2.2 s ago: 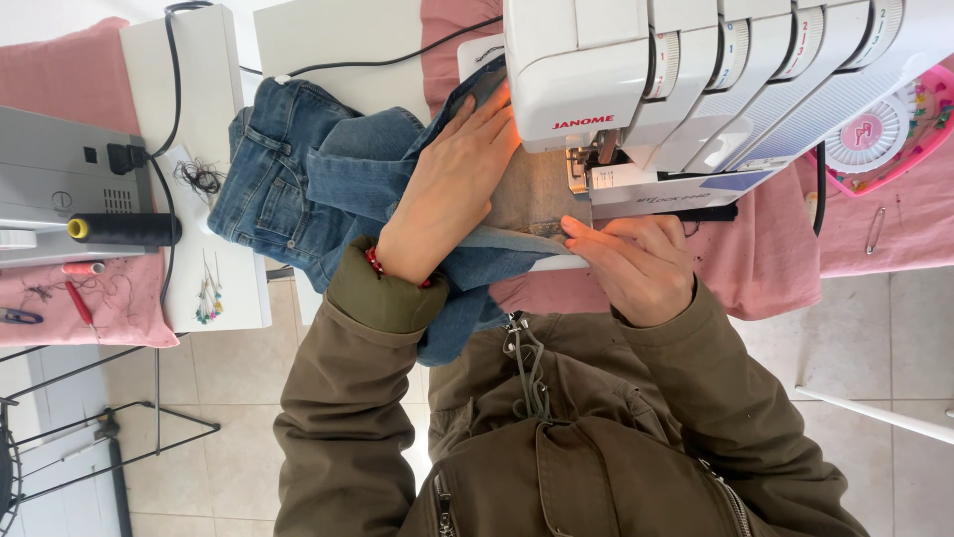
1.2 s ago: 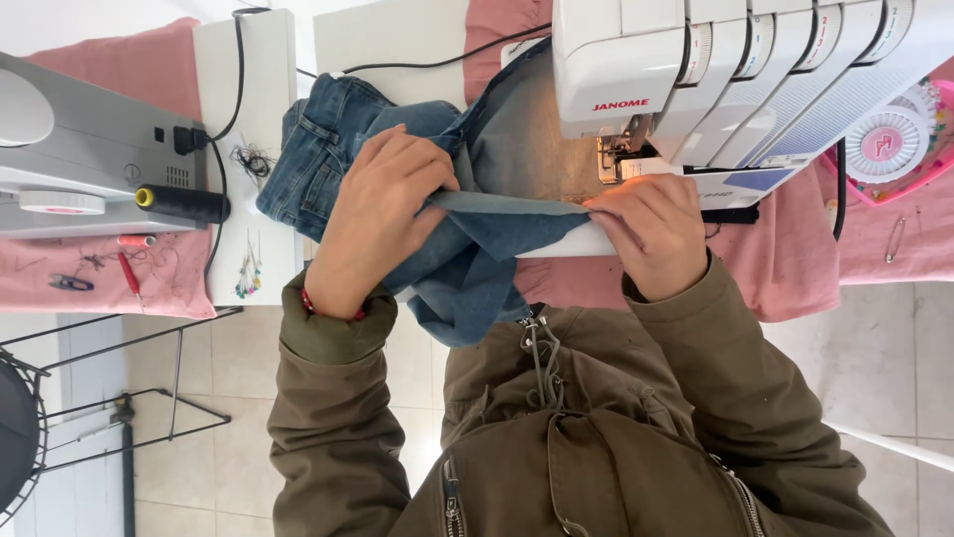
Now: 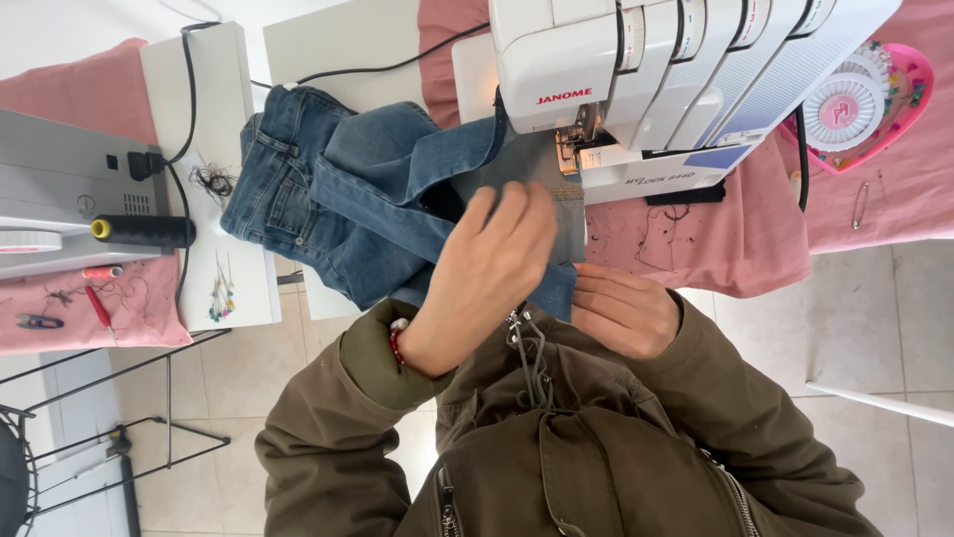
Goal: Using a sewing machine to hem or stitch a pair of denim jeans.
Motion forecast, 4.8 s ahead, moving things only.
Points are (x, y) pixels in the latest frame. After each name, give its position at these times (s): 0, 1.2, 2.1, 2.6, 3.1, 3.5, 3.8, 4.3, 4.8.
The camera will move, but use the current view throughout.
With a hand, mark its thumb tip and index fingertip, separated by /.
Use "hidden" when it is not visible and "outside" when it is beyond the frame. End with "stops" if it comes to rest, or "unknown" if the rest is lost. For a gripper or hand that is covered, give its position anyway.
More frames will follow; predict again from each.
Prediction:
left hand: (515, 231)/(513, 193) (524, 231)/(560, 178) (527, 221)/(556, 164) (523, 211)/(550, 148) (520, 202)/(554, 140) (520, 194)/(553, 129) (530, 216)/(555, 173) (535, 230)/(559, 176) (523, 224)/(555, 165)
right hand: (576, 316)/(572, 301) (576, 308)/(573, 297) (584, 294)/(577, 278) (587, 285)/(578, 267) (584, 268)/(577, 252) (584, 256)/(577, 242) (578, 261)/(579, 254) (564, 278)/(571, 277) (579, 286)/(577, 272)

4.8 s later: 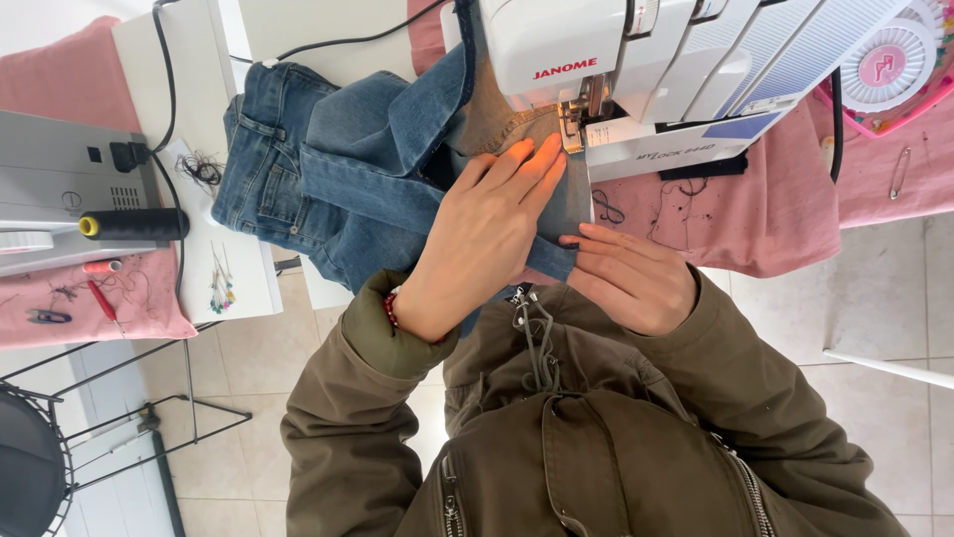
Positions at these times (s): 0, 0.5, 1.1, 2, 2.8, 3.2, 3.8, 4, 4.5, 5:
blue denim jeans: (388, 176) (388, 172) (384, 167) (376, 163) (386, 175) (389, 170) (391, 163) (390, 160) (384, 156) (384, 154)
left hand: (520, 218)/(552, 153) (534, 201)/(550, 145) (529, 185)/(532, 170) (527, 160)/(538, 119) (534, 257)/(555, 220) (532, 225)/(559, 170) (540, 206)/(556, 153) (541, 202)/(554, 148) (537, 185)/(553, 130) (536, 168)/(547, 114)
right hand: (582, 283)/(579, 268) (583, 268)/(582, 256) (587, 244)/(578, 234) (588, 223)/(576, 211) (587, 276)/(578, 257) (595, 283)/(579, 264) (591, 270)/(579, 250) (590, 264)/(577, 244) (593, 251)/(576, 230) (593, 243)/(574, 224)

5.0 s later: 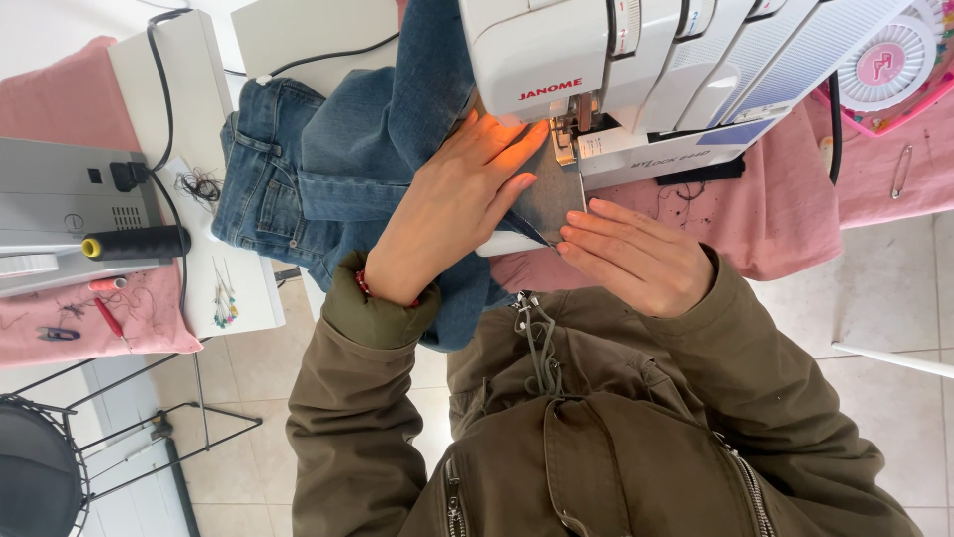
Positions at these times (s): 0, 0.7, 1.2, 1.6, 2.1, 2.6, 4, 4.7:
left hand: (529, 181)/(538, 127) (524, 159)/(531, 116) (539, 191)/(536, 163) (553, 252)/(550, 213) (548, 238)/(546, 196) (543, 232)/(546, 180) (544, 198)/(543, 144) (536, 184)/(526, 121)
right hand: (588, 255)/(568, 236) (589, 239)/(570, 220) (593, 230)/(570, 211) (591, 228)/(569, 205) (580, 229)/(570, 197) (583, 227)/(571, 189) (618, 225)/(620, 189) (622, 223)/(626, 192)

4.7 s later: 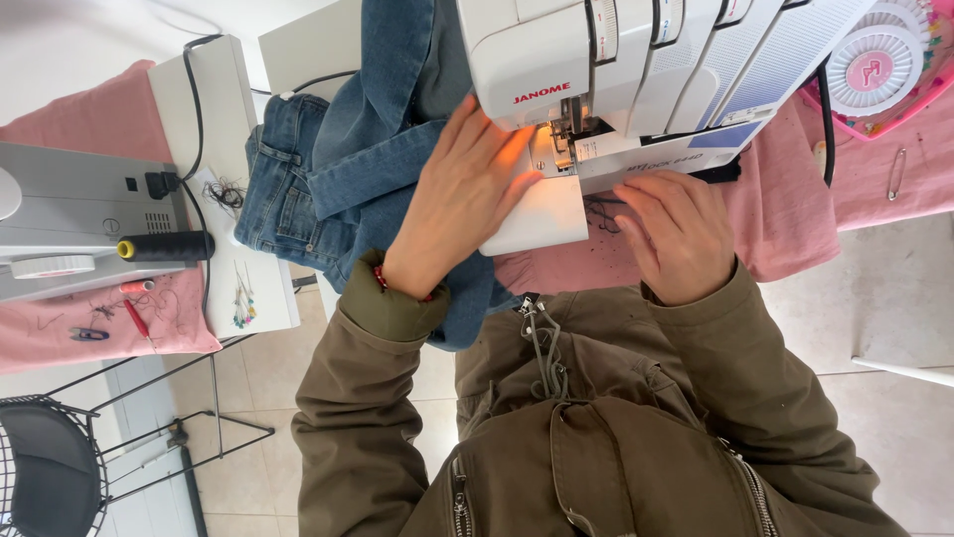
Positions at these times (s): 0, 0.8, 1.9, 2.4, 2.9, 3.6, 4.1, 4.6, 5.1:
blue denim jeans: (376, 176) (366, 169) (368, 159) (332, 191) (339, 201) (339, 210) (328, 218) (379, 215) (329, 269)
left hand: (539, 182)/(529, 123) (523, 119)/(530, 98) outside (448, 44)/(436, 24) (443, 216)/(445, 176) (439, 244)/(447, 223) (425, 243)/(432, 222) (278, 140)/(268, 144) (382, 372)/(320, 294)
right hand: (622, 219)/(624, 189) (626, 220)/(624, 194) (621, 222)/(611, 209) (597, 238)/(585, 227) (511, 159)/(477, 120) (521, 235)/(521, 225) (532, 226)/(549, 232) (505, 322)/(512, 304) (391, 236)/(377, 257)

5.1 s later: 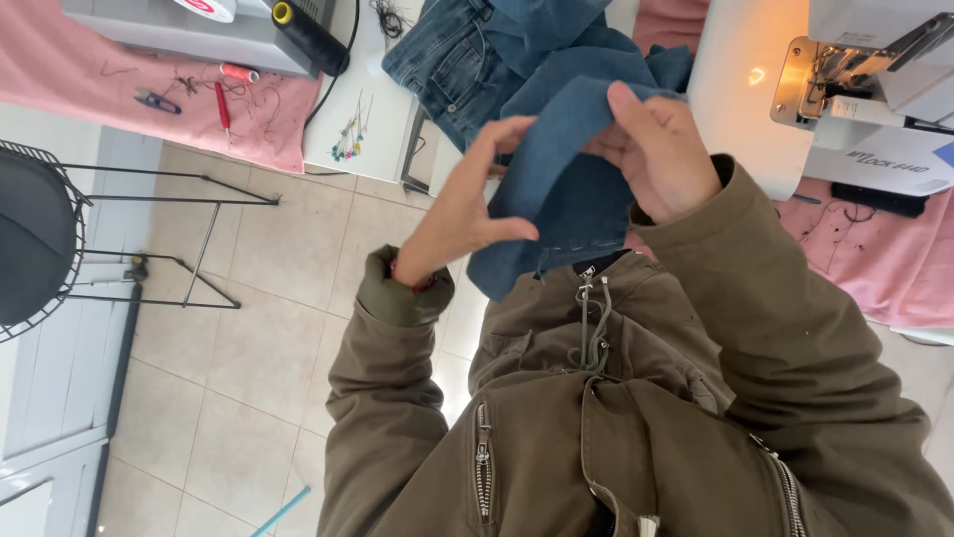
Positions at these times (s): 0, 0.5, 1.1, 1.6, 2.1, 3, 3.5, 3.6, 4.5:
blue denim jeans: (544, 104) (553, 80) (591, 66) (603, 80) (592, 87) (586, 96) (582, 92) (584, 84) (590, 59)
left hand: (542, 234)/(534, 121) (526, 106)/(546, 84) (540, 74)/(553, 53) (746, 185)/(751, 165) (666, 255)/(736, 212) (670, 257)/(710, 233) (650, 198)/(648, 198) (659, 174)/(656, 175) (684, 182)/(739, 151)
right hand: (621, 100)/(580, 121) (577, 255)/(591, 187) (781, 144)/(770, 98) (808, 258)/(934, 144) (827, 219)/(821, 203) (828, 226)/(828, 228) (779, 214)/(783, 220) (772, 205)/(776, 213) (800, 167)/(809, 148)

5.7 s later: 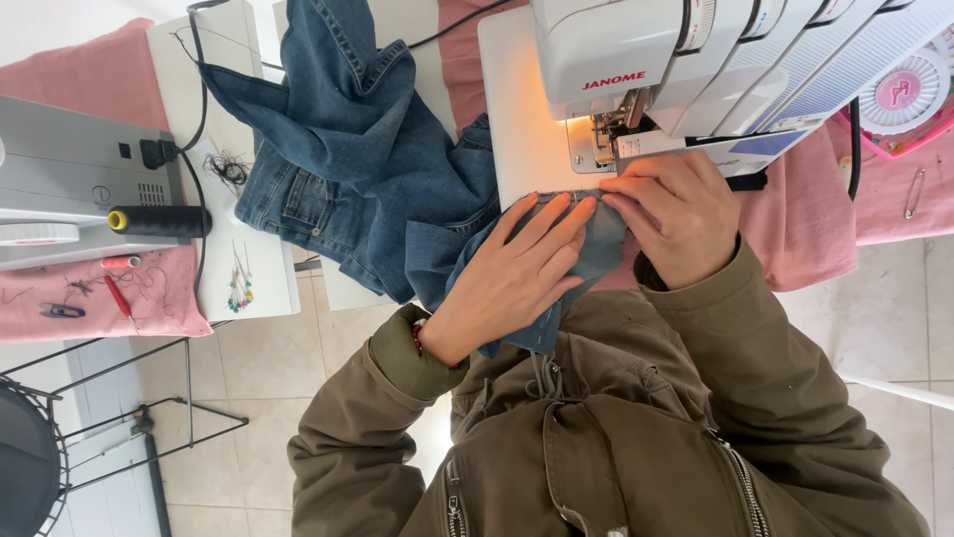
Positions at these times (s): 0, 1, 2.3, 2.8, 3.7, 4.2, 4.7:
blue denim jeans: (395, 186) (393, 192) (402, 192) (398, 175) (402, 148) (402, 155) (401, 169)
left hand: (578, 282)/(567, 247) (574, 284)/(571, 248) (580, 275)/(584, 207) (585, 280)/(580, 193) (586, 254)/(577, 168) (587, 256)/(581, 171) (581, 254)/(586, 173)
right hand: (613, 196)/(612, 179) (645, 179)/(657, 174) (646, 179)/(646, 173) (612, 160)/(626, 140) (610, 168)/(637, 160) (617, 167)/(634, 159) (591, 260)/(587, 228)

